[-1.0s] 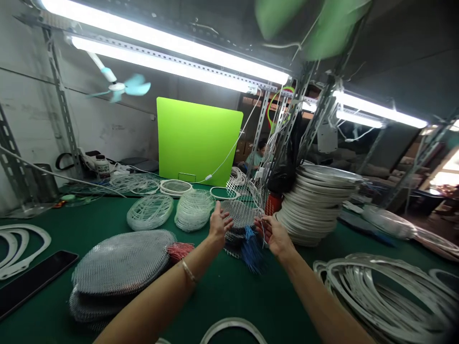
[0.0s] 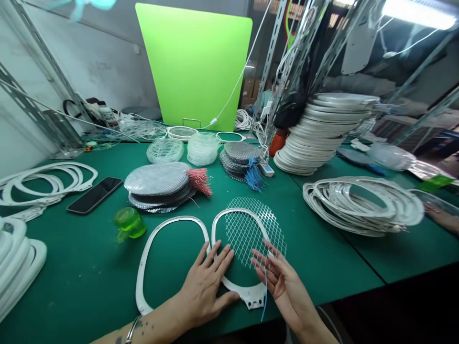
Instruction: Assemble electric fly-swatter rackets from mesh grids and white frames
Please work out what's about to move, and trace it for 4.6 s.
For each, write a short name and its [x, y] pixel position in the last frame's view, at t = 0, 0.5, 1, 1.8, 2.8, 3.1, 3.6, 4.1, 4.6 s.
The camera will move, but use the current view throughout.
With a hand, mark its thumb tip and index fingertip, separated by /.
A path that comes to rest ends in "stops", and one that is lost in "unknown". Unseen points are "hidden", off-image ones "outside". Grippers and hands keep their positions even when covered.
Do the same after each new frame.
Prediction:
metal mesh grid with blue wire: [255, 232] [246, 244] [282, 234] [247, 248] [243, 246] [244, 245] [240, 244] stops
left hand: [238, 296]/[237, 251] [210, 232]/[204, 221] [216, 228]/[214, 223] [212, 221]/[215, 220] [215, 222]/[219, 220] [219, 238]/[229, 229] [230, 250]/[236, 238] [265, 328]/[272, 324] [257, 309]/[267, 320]
right hand: [268, 254]/[268, 242] [259, 259]/[258, 252] [279, 255]/[284, 232] [241, 267]/[218, 250] [242, 271]/[217, 248] [242, 278]/[224, 243] [247, 268]/[234, 247] [249, 287]/[235, 246] [251, 292]/[235, 245]

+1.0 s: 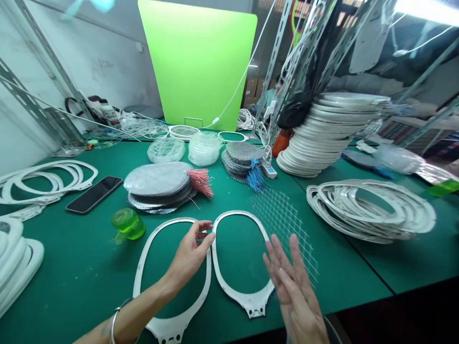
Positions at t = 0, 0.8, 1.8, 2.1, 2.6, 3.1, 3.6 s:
white oval racket frame: [243, 256] [243, 254] [243, 249] [246, 247] stops
metal mesh grid with blue wire: [285, 239] [248, 252] [244, 249] [245, 248] [241, 247] stops
left hand: [216, 231]/[215, 225] [212, 223]/[215, 222] [215, 224]/[219, 222] [219, 240]/[229, 231] [230, 254]/[237, 242] [266, 339]/[273, 335] [258, 318]/[268, 330]
right hand: [282, 263]/[288, 238] [242, 272]/[218, 254] [242, 276]/[217, 252] [243, 284]/[224, 246] [248, 273]/[235, 250] [250, 293]/[236, 250] [252, 299]/[236, 249]

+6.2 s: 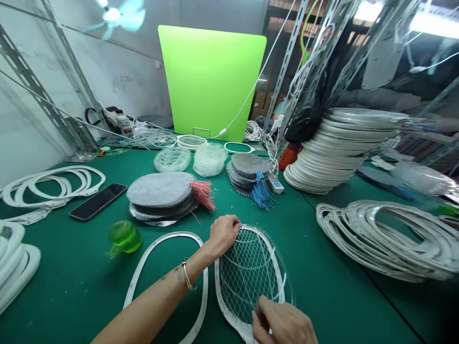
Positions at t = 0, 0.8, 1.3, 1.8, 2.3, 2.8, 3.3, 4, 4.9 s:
white oval racket frame: [250, 282] [250, 282] [250, 282] [250, 282] [252, 273] [255, 274] [256, 275] [257, 272] [309, 257]
metal mesh grid with blue wire: [248, 280] [248, 280] [248, 280] [248, 280] [248, 270] [249, 270] [249, 271] [250, 271] [299, 257]
clear ribbed plastic spacer grid: [256, 272] [253, 269] [250, 273] [250, 270] [251, 269] [252, 270] [252, 270] [251, 270] [299, 258]
left hand: [239, 223]/[240, 225] [239, 226]/[239, 228] [237, 236]/[240, 235] [238, 243]/[243, 233] [244, 326]/[250, 327] [233, 316]/[253, 324] [230, 317]/[251, 328] [240, 336]/[259, 334] [247, 305]/[246, 249]
right hand: [257, 309]/[262, 322] [252, 304]/[255, 315] [250, 227]/[256, 232] [260, 233]/[264, 238] outside outside outside [258, 323]/[273, 324] unknown

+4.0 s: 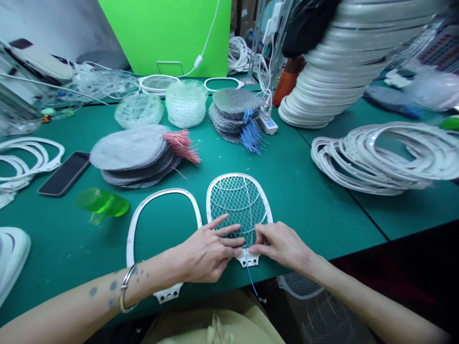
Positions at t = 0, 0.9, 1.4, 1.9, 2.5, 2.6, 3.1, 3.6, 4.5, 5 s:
white oval racket frame: [240, 213] [291, 218] stops
white oval racket frame: [164, 237] [164, 237] [164, 237] [198, 194] hidden hidden hidden [199, 232] stops
metal mesh grid with blue wire: [240, 211] [291, 218] stops
metal mesh grid with blue wire: hidden [232, 92] [232, 92] [232, 94] [237, 85] [235, 87] [229, 90] [221, 86] [186, 237] [193, 232]
clear ribbed plastic spacer grid: [240, 210] [291, 215] stops
left hand: [232, 259]/[249, 255] [236, 239]/[233, 193] [229, 207]/[232, 187] [214, 189]/[216, 197] [243, 102]/[240, 91] [241, 103]/[238, 102] [233, 111]/[227, 90] [184, 180]/[191, 173] [122, 246]/[126, 228] [137, 238]/[145, 228]

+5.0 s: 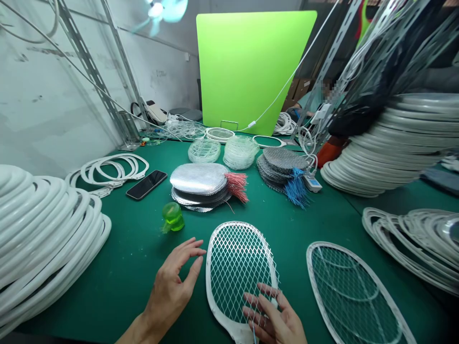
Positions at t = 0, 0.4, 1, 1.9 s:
left hand: [202, 259]/[205, 251] [203, 258]/[207, 251] [245, 284]/[244, 253] [237, 313]/[245, 273]
right hand: [261, 283]/[261, 286] [258, 281]/[259, 287] [252, 284]/[256, 285] [241, 312]/[232, 267]

